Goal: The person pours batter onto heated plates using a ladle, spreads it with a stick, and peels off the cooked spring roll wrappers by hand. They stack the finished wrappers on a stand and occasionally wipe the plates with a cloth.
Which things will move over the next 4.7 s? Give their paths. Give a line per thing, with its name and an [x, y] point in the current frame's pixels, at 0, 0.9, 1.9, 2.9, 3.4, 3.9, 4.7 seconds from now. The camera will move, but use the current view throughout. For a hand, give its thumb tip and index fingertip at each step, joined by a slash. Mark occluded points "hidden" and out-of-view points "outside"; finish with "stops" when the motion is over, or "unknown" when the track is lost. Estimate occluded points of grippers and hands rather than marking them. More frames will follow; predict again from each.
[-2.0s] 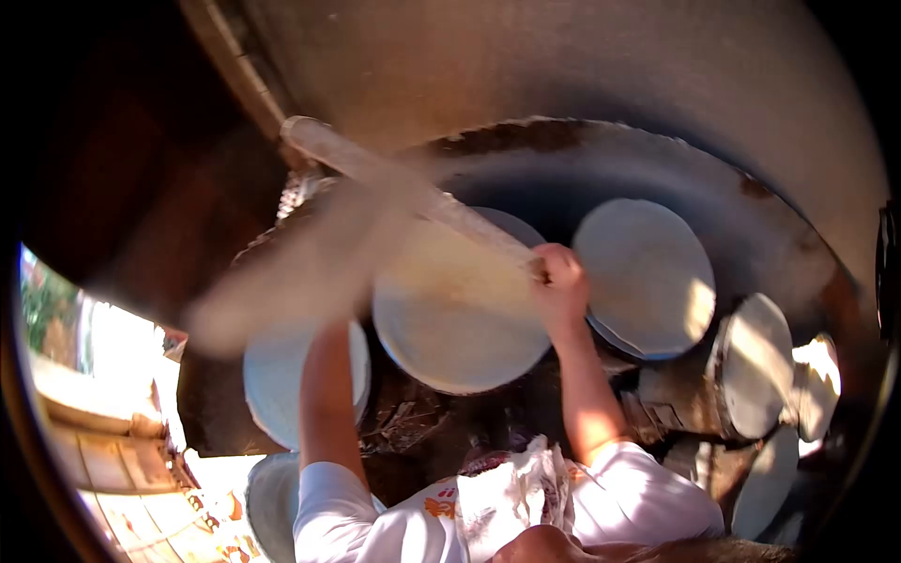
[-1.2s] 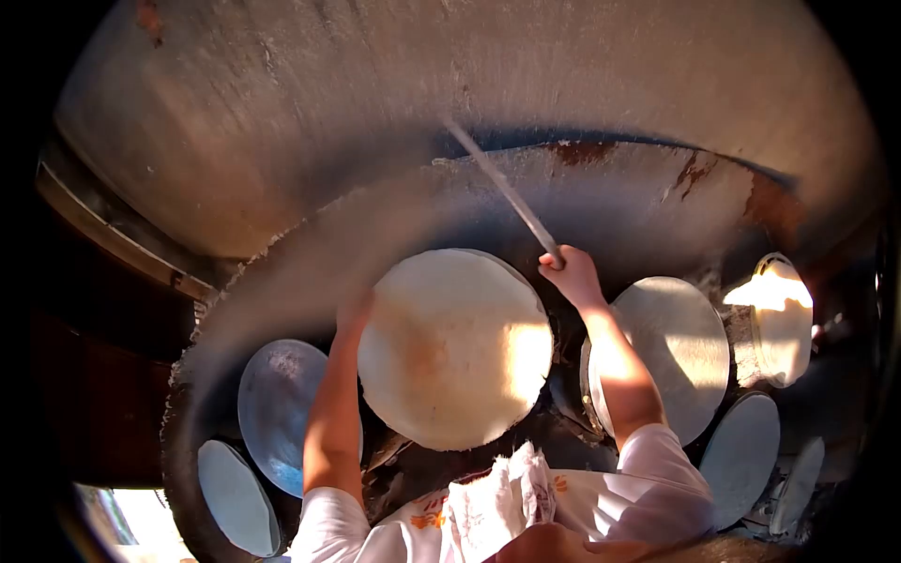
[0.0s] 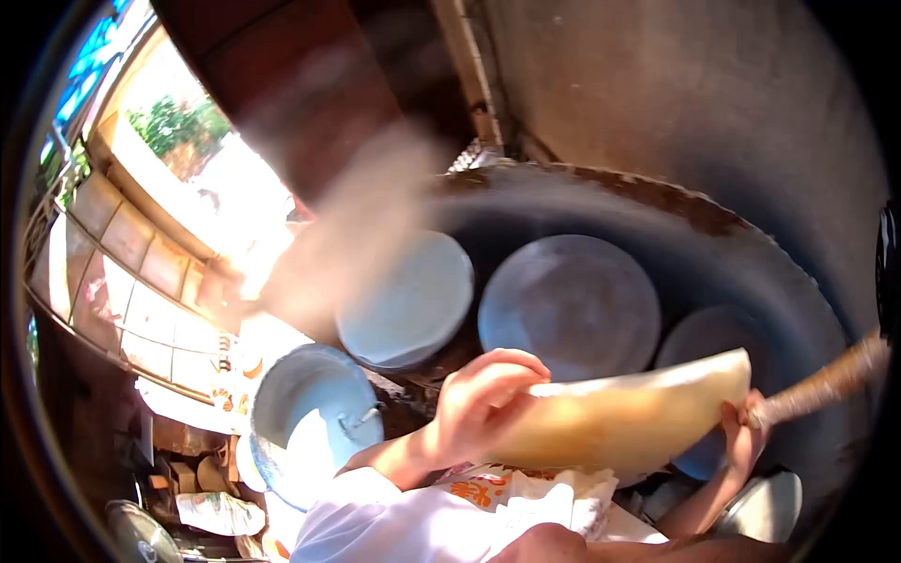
long flat wooden stick: [819, 386] [412, 207] [674, 542] hidden hidden [639, 456] [369, 404]
metal ladle: [360, 419] [360, 419] [360, 419] [360, 419] [360, 419] [360, 419] [354, 437]
thin round spring roll wrapper: [619, 419] [403, 296] outside hidden hidden hidden hidden
left hand: [528, 390]/[534, 378] [357, 259]/[353, 259] [433, 509]/[415, 493] unknown
right hand: [724, 403]/[741, 420] [443, 241]/[448, 237] outside unknown

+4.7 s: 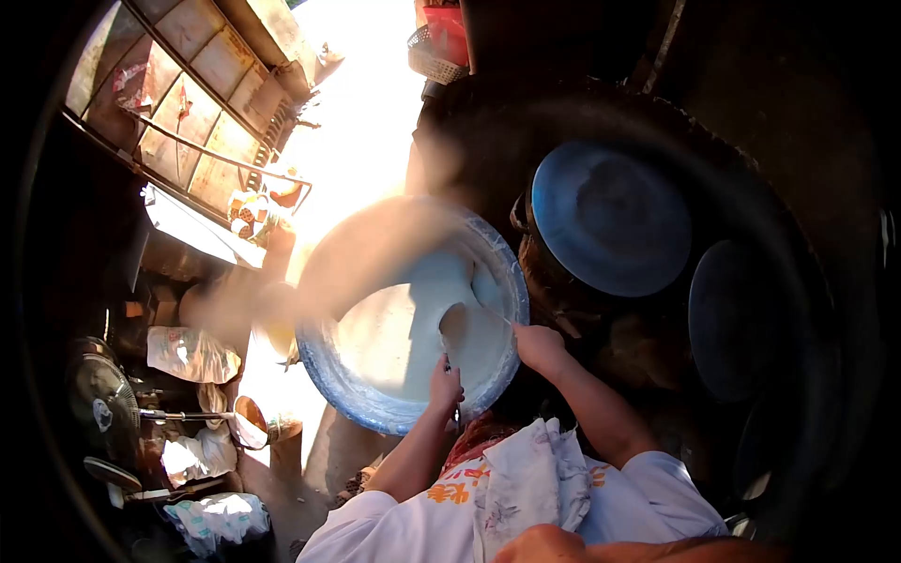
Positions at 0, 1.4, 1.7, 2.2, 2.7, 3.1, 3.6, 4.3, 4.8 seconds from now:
long flat wooden stick: [501, 320] [441, 288] [580, 330] [746, 487] [738, 506] [773, 495] [761, 495] [782, 465] [789, 444]
metal ladle: [452, 352] [280, 253] [472, 304] [802, 495] [775, 492] [788, 449] [774, 411] [779, 418] [775, 448]
left hand: [456, 371]/[443, 351] [266, 305]/[266, 356] [450, 341]/[463, 326] [799, 496]/[786, 502] [770, 501]/[776, 490] [783, 447]/[795, 445] [770, 412]/[782, 407] [774, 433]/[782, 416] [770, 466]/[774, 452]
right hand: [528, 334]/[522, 327] [496, 393]/[475, 349] [578, 430]/[568, 407] [675, 528]/[693, 526] [720, 507]/[724, 511] [746, 503]/[756, 500] [736, 506]/[745, 501] [755, 484]/[758, 481] [768, 471]/[771, 467]

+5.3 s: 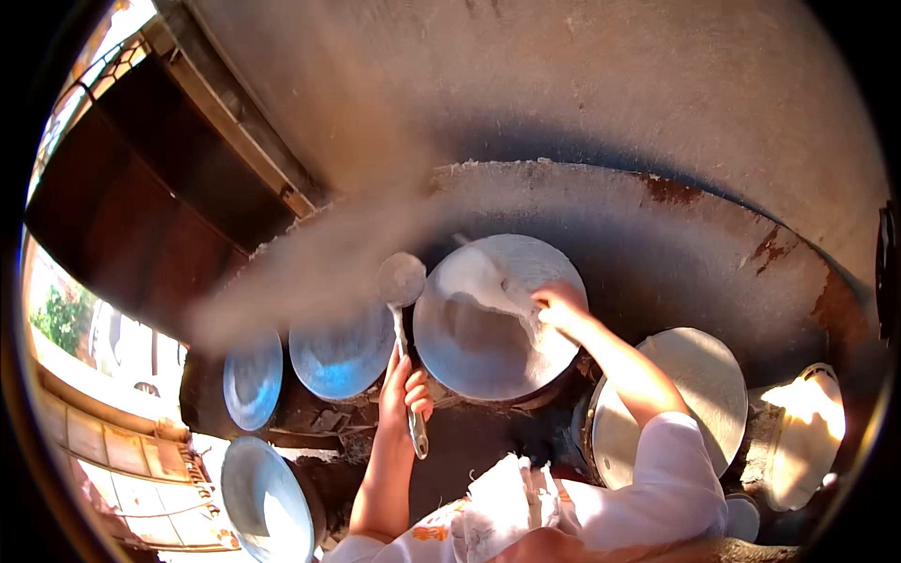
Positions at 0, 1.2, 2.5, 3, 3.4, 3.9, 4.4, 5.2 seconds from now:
long flat wooden stick: [504, 279] [513, 335] [435, 409] [505, 421] [549, 404] [551, 407] [504, 397] [370, 335]
metal ladle: [401, 335] hidden [269, 388] [350, 404] [423, 389] [436, 369] [351, 407] [336, 323]
right hand: [549, 305]/[537, 296] [570, 338]/[554, 331] [434, 422]/[439, 414] [510, 469]/[510, 458] [542, 448]/[548, 444] [538, 462]/[538, 451] [496, 439]/[505, 427] [370, 383]/[375, 362]

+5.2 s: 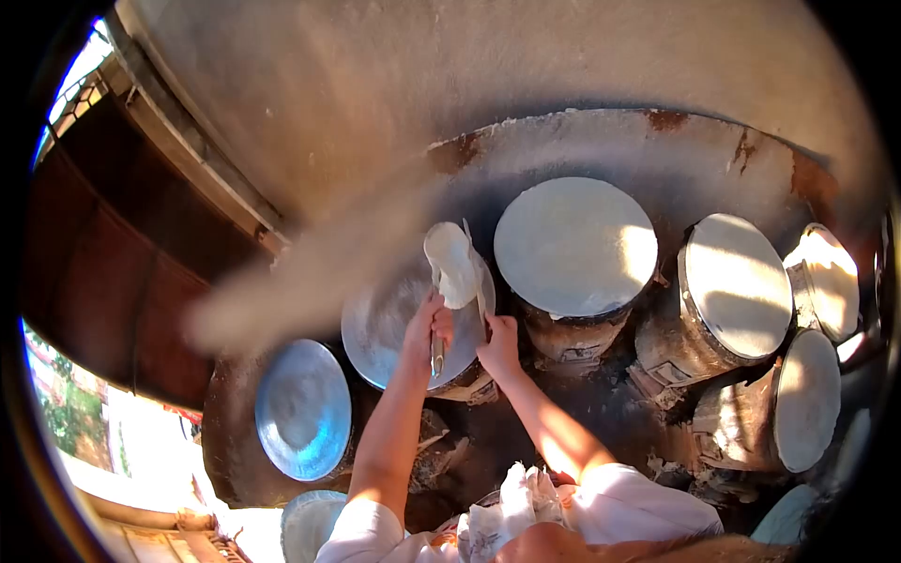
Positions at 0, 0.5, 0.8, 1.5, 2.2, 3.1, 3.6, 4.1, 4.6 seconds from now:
long flat wooden stick: [479, 289] [455, 288] [445, 287] [436, 249] [386, 307] [431, 296] [474, 306] [396, 412] [411, 406]
metal ladle: [439, 284] [389, 288] [367, 313] [346, 352] [338, 363] [414, 392] [343, 414] [277, 505] [295, 487]
left hand: [440, 297]/[439, 287] [396, 309]/[387, 288] [376, 326]/[364, 305] [347, 357]/[340, 343] [342, 367]/[328, 355] [441, 399]/[415, 394] [368, 430]/[341, 411] [291, 521]/[271, 496] [313, 501]/[290, 473]
right hand: [490, 343]/[491, 316] [474, 353]/[468, 332] [469, 346]/[461, 328] [476, 285]/[461, 275] [445, 306]/[436, 307] [487, 279]/[468, 278] [529, 327]/[514, 318] [404, 434]/[406, 420] [440, 443]/[435, 429]

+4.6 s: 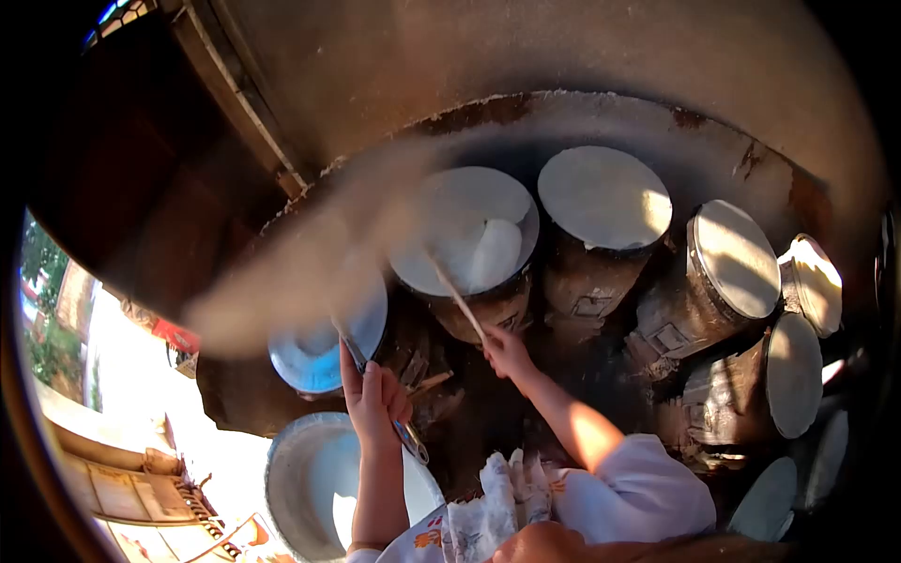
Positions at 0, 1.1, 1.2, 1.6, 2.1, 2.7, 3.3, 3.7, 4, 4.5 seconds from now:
long flat wooden stick: [460, 303] [549, 245] [544, 253] [507, 274] [545, 361] hidden hidden [840, 370] [843, 342] hidden
metal ladle: [352, 349] [483, 228] [481, 227] [495, 277] [311, 453] [406, 447] hidden hidden hidden hidden
thin round spring roll wrapper: [794, 374] [794, 374] [794, 374] [794, 374] [794, 374] [794, 374] [794, 374] [794, 374] [787, 378] [838, 378]
left hand: [373, 364]/[346, 335] [478, 226]/[480, 240] [480, 225]/[479, 234] [496, 275]/[496, 292] [308, 449]/[310, 460] [392, 444]/[406, 442] [525, 266]/[524, 253] [782, 333]/[787, 323] [799, 320]/[798, 313] [850, 313]/[848, 312]
right hand: [484, 342]/[479, 330] [582, 268]/[573, 259] [581, 271]/[573, 261] [543, 307]/[539, 294] [570, 382]/[564, 370] [747, 436]/[746, 432] [747, 451]/[747, 450] [817, 422]/[819, 428] [828, 391]/[831, 398] unknown

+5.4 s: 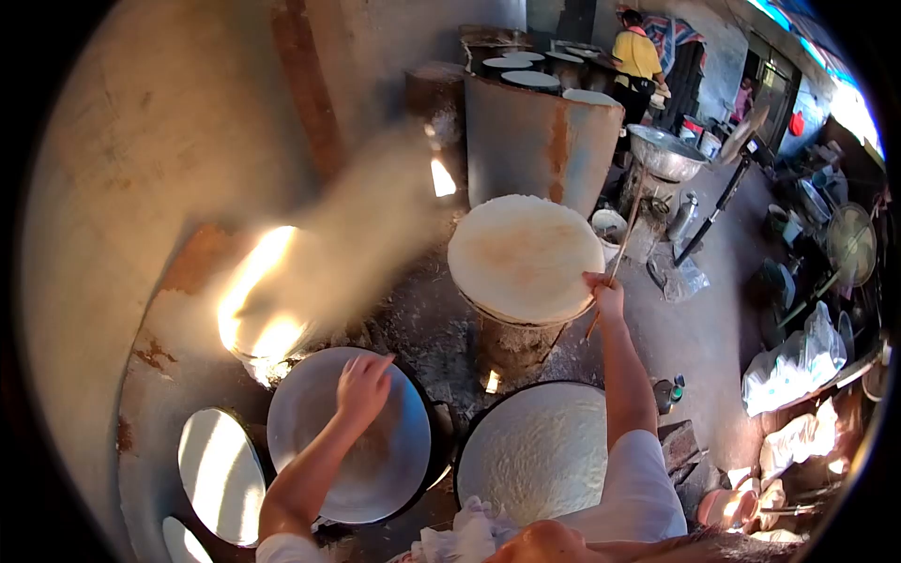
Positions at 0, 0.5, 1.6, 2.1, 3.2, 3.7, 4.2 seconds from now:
left hand: [385, 376]/[390, 360] outside unknown

